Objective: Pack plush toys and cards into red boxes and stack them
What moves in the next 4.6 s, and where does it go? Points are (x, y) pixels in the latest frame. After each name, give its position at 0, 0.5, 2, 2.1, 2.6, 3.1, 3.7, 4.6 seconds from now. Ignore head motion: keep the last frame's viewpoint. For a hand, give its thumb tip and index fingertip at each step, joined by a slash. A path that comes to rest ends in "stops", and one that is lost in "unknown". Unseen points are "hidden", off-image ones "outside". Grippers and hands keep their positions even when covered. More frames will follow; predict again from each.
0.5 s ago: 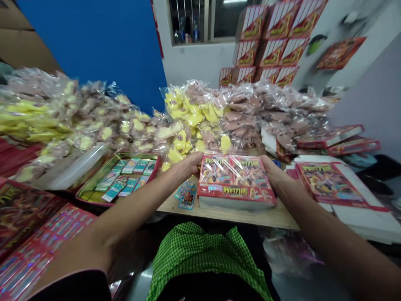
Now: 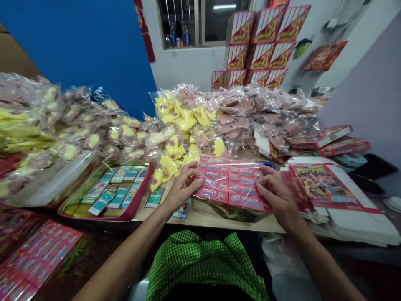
left hand: (206, 179)/(204, 181) (214, 151)/(213, 152) (203, 177)/(200, 182) (204, 188)/(203, 192) (203, 179)/(203, 180) (203, 175)/(202, 176) (198, 182)/(200, 195) (199, 184)/(201, 188)
right hand: (256, 186)/(260, 192) (250, 162)/(258, 166) unknown

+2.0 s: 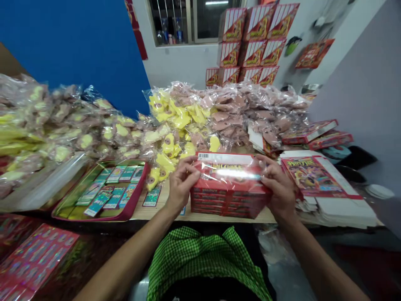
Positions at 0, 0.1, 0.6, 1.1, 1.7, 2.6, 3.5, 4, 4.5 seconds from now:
plastic-wrapped bundle of red boxes: (228, 184) (226, 184) (227, 183) (222, 178) (222, 178) (223, 179) (222, 177) (224, 179) (226, 178)
left hand: (198, 172)/(196, 177) (200, 183)/(199, 187) (199, 174)/(199, 176) (199, 171)/(197, 172) (193, 177)/(196, 190) (195, 179)/(197, 183) (192, 179)/(196, 182) (197, 173)/(194, 170) (199, 175)/(193, 168)

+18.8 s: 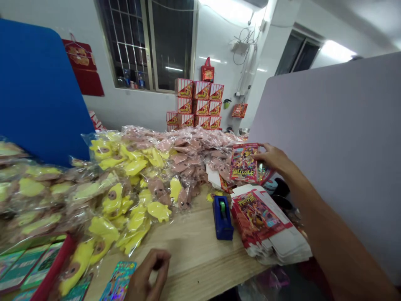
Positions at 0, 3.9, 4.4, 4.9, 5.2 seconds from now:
red toy carton with white flaps: (262, 213) outside outside (158, 294) (168, 295)
stack of flat red cartons: (266, 227) (266, 227) (266, 227) (275, 229) (259, 233)
right hand: (251, 156)/(255, 148) outside (212, 226)/(205, 210) (229, 222)/(225, 204) (191, 260)/(181, 240)

